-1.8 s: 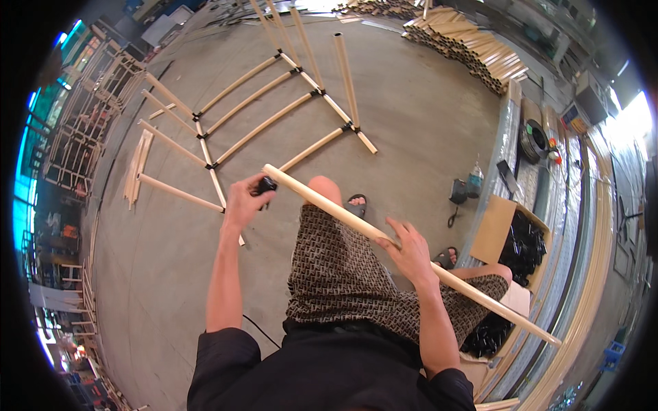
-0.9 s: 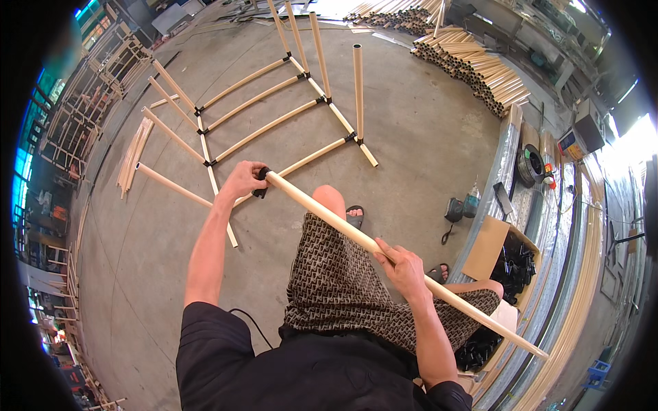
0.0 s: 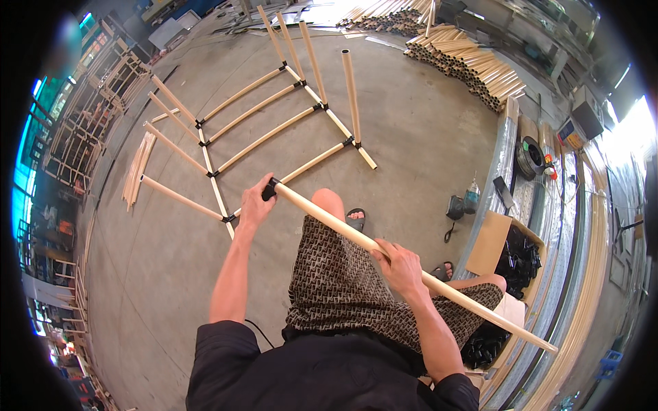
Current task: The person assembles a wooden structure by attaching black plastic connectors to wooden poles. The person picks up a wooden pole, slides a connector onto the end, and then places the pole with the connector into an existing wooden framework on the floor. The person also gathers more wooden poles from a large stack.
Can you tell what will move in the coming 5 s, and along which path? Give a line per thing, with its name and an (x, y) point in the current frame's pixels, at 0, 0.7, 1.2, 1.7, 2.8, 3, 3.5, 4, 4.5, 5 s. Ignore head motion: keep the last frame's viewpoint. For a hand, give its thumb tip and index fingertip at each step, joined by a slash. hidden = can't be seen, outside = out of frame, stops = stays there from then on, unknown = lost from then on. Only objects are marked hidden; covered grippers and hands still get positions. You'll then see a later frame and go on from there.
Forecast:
long wooden pole: (398, 259) (419, 276) (421, 258) (410, 258) (408, 262) (406, 253) (414, 255) (412, 253) (418, 262) (409, 264)
black plastic connector: (269, 189) (264, 190) (281, 176) (289, 175) (320, 192) (331, 193) (353, 214) (365, 223) (367, 241) (365, 249)
left hand: (274, 197)/(272, 176) (268, 197)/(266, 175) (286, 189)/(284, 166) (295, 185)/(293, 161) (325, 199)/(325, 175) (336, 202)/(337, 177) (357, 221)/(356, 196) (367, 231)/(366, 206) (373, 247)/(360, 231) (371, 256)/(364, 243)
right hand: (375, 252)/(380, 242) (415, 283)/(428, 269) (424, 269)/(435, 260) (415, 274)/(421, 262) (404, 268)/(409, 253) (401, 259)/(411, 239) (402, 259)/(410, 241) (405, 261)/(413, 244) (408, 266)/(414, 256) (405, 273)/(411, 257)

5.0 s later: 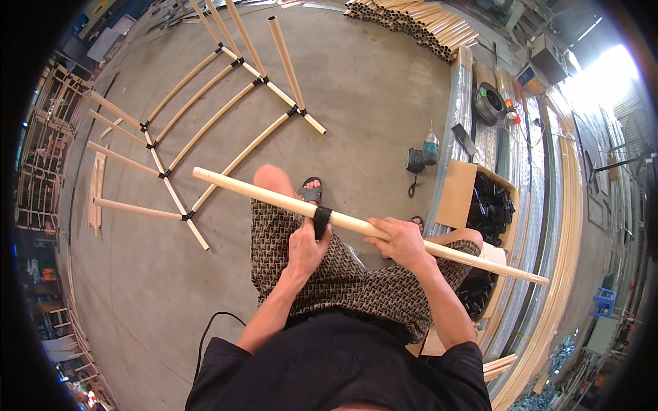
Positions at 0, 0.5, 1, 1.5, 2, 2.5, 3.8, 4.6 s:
long wooden pole: (370, 230) (369, 230) (371, 229) (373, 230) (370, 229) (366, 225) (355, 218) (349, 214)
left hand: (328, 228)/(318, 215) (328, 229)/(314, 217) (323, 229)/(310, 208) (323, 229)/(311, 208) (326, 229)/(313, 213) (317, 226)/(324, 224) (318, 229)/(328, 225) (320, 229)/(333, 223)
right hand: (368, 240)/(371, 222) (365, 239)/(369, 221) (364, 238)/(367, 221) (364, 238)/(367, 221) (365, 238)/(367, 221) (368, 235)/(371, 221) (332, 228)/(324, 219) (327, 223)/(331, 217)

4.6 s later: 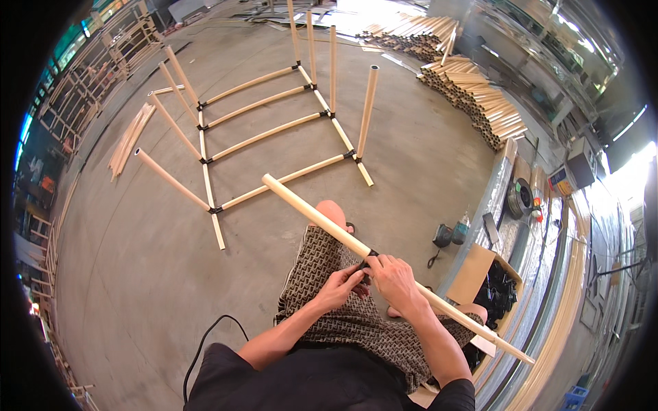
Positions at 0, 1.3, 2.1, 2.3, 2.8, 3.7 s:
long wooden pole: (391, 268) (399, 278) (399, 278) (397, 276) (435, 302) (449, 314)
black plastic connector: (367, 263) (365, 264) (366, 265) (364, 265) (358, 269) (367, 243)
left hand: (361, 273)/(371, 271) (358, 271)/(368, 270) (358, 272)/(368, 269) (357, 273)/(366, 268) (348, 266)/(354, 269) (347, 253)/(353, 250)

